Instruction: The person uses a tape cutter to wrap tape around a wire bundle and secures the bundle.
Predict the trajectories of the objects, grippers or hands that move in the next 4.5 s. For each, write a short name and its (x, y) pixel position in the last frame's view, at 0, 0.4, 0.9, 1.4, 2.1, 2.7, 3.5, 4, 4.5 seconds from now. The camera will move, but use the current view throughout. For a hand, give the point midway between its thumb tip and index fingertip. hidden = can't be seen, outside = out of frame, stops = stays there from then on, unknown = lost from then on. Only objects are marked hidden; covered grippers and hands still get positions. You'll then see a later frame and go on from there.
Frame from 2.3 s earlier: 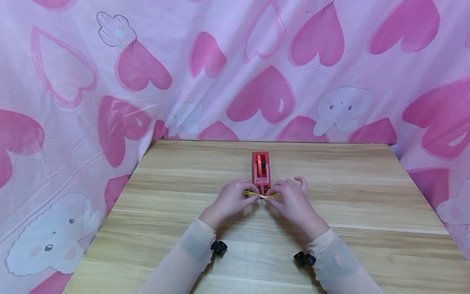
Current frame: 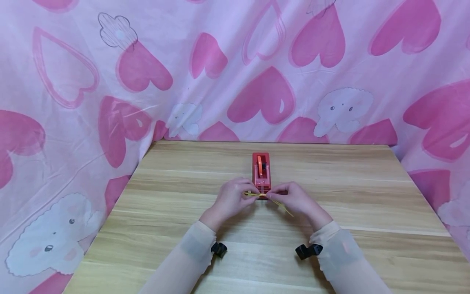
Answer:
left hand: (259, 197) (259, 196) (260, 195) (260, 197) (260, 188) (263, 185) stops

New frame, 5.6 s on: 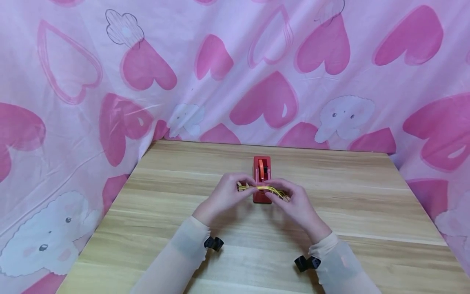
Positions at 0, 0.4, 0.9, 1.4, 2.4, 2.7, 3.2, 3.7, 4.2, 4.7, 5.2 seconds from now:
left hand: (258, 189) (258, 189) (258, 189) (256, 190) (257, 191) (259, 193) (260, 195) (260, 199) (260, 199) (257, 193) (256, 195)

